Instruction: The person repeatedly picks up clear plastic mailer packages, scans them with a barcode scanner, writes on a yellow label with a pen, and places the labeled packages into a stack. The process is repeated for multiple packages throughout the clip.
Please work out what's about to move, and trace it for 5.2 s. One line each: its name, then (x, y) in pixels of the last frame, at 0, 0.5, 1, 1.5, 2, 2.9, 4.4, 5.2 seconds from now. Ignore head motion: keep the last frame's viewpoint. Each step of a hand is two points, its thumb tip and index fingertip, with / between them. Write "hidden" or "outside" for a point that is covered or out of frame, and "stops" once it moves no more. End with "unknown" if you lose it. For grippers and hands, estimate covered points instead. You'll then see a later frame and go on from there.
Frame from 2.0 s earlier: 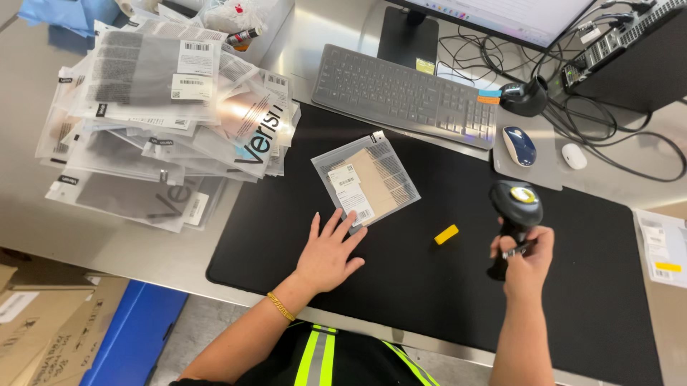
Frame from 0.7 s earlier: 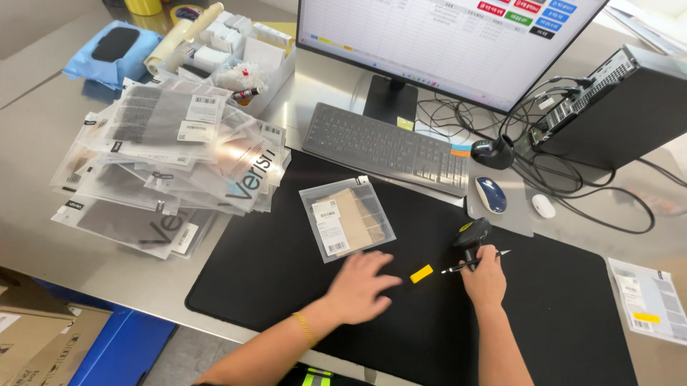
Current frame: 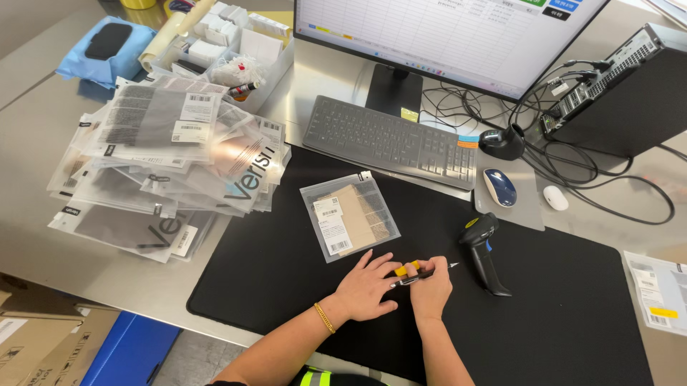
black pen: (423, 276) (422, 270) (449, 279) (444, 279) (441, 279) (432, 281) (437, 277) (444, 275)
right hand: (410, 264)/(427, 270) (414, 259)/(426, 262) (420, 258)/(415, 259) (415, 265)/(416, 269) (426, 256)/(422, 251) (407, 265)/(407, 261) (405, 268)/(408, 271) (418, 252)/(420, 256)

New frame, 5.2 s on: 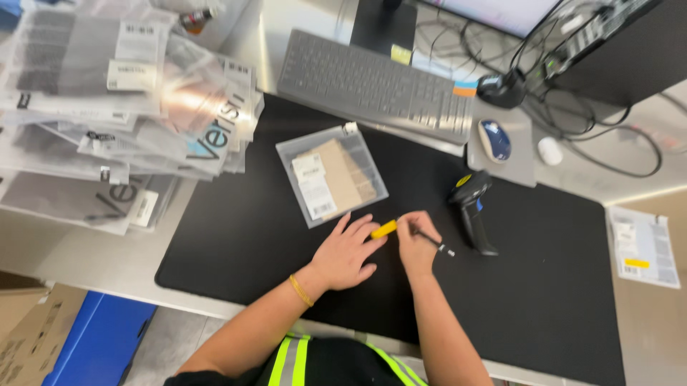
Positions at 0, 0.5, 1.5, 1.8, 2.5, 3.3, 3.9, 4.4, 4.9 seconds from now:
black pen: (430, 239) (431, 237) (428, 239) (428, 238) (438, 241) (406, 243) (354, 198) (378, 183) (410, 198)
clear mailer with beige item: (332, 174) (332, 174) (332, 174) (332, 174) (332, 174) (332, 174) (332, 174) (324, 179) (350, 176)
yellow sticky label: (384, 229) (384, 229) (384, 229) (384, 229) (384, 229) (382, 231) (317, 201) (315, 207) (332, 206)
left hand: (373, 269)/(384, 239) (373, 269)/(384, 238) (373, 268)/(383, 239) (371, 268)/(382, 239) (371, 269)/(382, 241) (371, 268)/(382, 241) (344, 266)/(336, 230) (356, 257)/(333, 213) (301, 219)/(280, 193)
right hand: (405, 216)/(406, 220) (394, 229)/(397, 230) (395, 230)/(398, 233) (394, 231)/(398, 234) (409, 223)/(409, 225) (392, 229)/(406, 229) (333, 195)/(346, 190) (363, 183)/(383, 176) (379, 184)/(404, 181)

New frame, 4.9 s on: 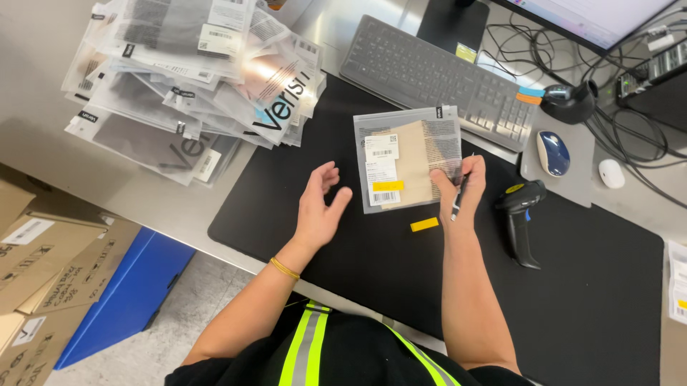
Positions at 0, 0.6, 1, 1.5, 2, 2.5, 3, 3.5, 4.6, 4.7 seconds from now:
black handheld barcode scanner: (518, 220) (518, 220) (518, 220) (518, 220) (523, 224) (520, 207) (425, 242) (405, 247) (518, 229) (518, 229)
black pen: (462, 191) (595, 294) (667, 319) (603, 290) (539, 261) (512, 235) (455, 284) (427, 274) (460, 245) (459, 245)
clear mailer with beige item: (409, 159) (569, 205) (635, 272) (636, 270) (638, 268) stops
clear mailer with dark gray item: (180, 32) (180, 32) (180, 32) (180, 32) (175, 7) (363, 185) (369, 151) stops
yellow sticky label: (388, 186) (518, 236) (601, 286) (606, 284) (613, 281) (621, 278) stops
left hand: (352, 194)/(335, 167) (424, 217)/(423, 179) (354, 207)/(339, 173) (279, 167)/(267, 129) (204, 36)/(202, 39) (309, 163)/(314, 159) (310, 258)/(320, 242) (336, 247)/(338, 221) (393, 261)/(414, 233) (394, 262)/(415, 234)
right hand: (432, 172)/(459, 173) (581, 253)/(606, 273) (656, 303)/(686, 332) unknown

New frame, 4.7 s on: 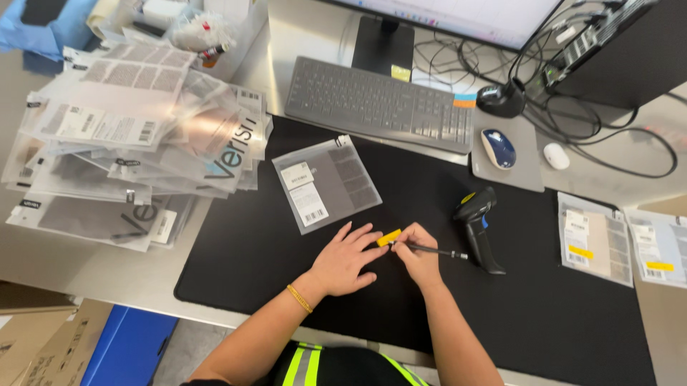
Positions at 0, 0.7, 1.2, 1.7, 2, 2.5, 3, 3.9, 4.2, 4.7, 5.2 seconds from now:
black pen: (430, 250) (433, 247) (434, 245) (437, 252) (435, 250) (436, 243) (433, 242) (448, 246) (427, 254) (425, 251) (358, 209)
yellow sticky label: (389, 237) (389, 237) (389, 237) (389, 237) (389, 237) (389, 237) (389, 237) (389, 237) (386, 237) (386, 237) (324, 207)
left hand: (373, 279)/(387, 248) (374, 277)/(387, 247) (373, 277)/(387, 246) (375, 283)/(388, 252) (374, 276)/(387, 244) (377, 278)/(389, 244) (377, 275)/(389, 243) (376, 276)/(389, 245) (375, 277)/(387, 246) (375, 277)/(388, 246) (361, 274)/(362, 242)
right hand: (397, 241)/(401, 242) (397, 238)/(403, 243) (399, 237)/(404, 241) (411, 230)/(413, 233) (402, 236)/(401, 234) (406, 236)/(409, 240) (402, 235)/(405, 238) (421, 227)/(417, 226) (410, 227)/(402, 226) (403, 230)/(408, 232) (339, 200)/(349, 194)

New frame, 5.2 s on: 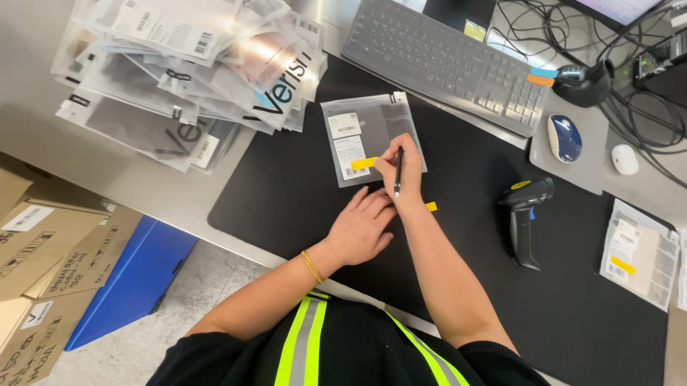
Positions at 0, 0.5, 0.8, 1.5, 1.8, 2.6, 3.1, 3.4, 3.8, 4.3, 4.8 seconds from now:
black handheld barcode scanner: (523, 218) (523, 218) (523, 218) (523, 218) (523, 218) (523, 218) (507, 216) (507, 216) (502, 206) (366, 217) (533, 215)
black pen: (398, 172) (417, 144) (431, 162) outside outside (577, 254) (506, 231) (506, 230) (508, 226) (412, 220) (533, 234)
clear mailer with dark gray item: (372, 138) (359, 137) (378, 136) (684, 209) (645, 244) hidden hidden hidden (649, 247) stops
clear mailer with pink item: (172, 24) (172, 24) (172, 24) (172, 24) (172, 24) (172, 24) outside (249, 79) (339, 138) stops
yellow sticky label: (365, 163) (346, 165) (358, 166) (648, 221) (625, 250) hidden hidden hidden (629, 260) stops
left hand: (391, 237)/(397, 206) (378, 215)/(367, 175) (359, 190)/(344, 156) (371, 174)/(374, 164) (341, 182)/(338, 164) (293, 163)/(284, 128) (162, 40)/(159, 31) (288, 143)/(288, 135) (343, 228)/(345, 209) (329, 264)/(334, 244) (331, 259)/(336, 241)
right hand: (380, 159)/(392, 154) (397, 142)/(422, 136) (410, 143)/(433, 138) outside (681, 267)/outside unknown

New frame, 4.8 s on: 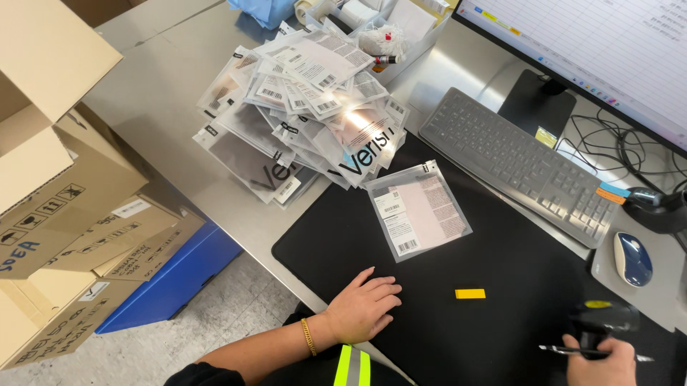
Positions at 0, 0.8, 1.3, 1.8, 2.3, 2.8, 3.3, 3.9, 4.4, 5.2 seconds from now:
black handheld barcode scanner: (596, 331) (606, 348) stops
black pen: (594, 353) (499, 336) (511, 331) (502, 320) (504, 321) (505, 323) (509, 322) stops
left hand: (387, 321)/(396, 305) (437, 327)/(462, 301) (441, 327)/(465, 301) (440, 323)/(463, 299) (441, 323)/(464, 298) (438, 328)/(461, 304) (442, 320)/(464, 295) stops
right hand: (564, 337)/(596, 356) (477, 303)/(471, 302) (475, 303)/(478, 306) (468, 297)/(472, 303) (469, 296)/(473, 303) (473, 301)/(477, 307) (478, 291)/(476, 289) (472, 295)/(477, 301) (474, 296)/(478, 300) (481, 293)/(485, 298)

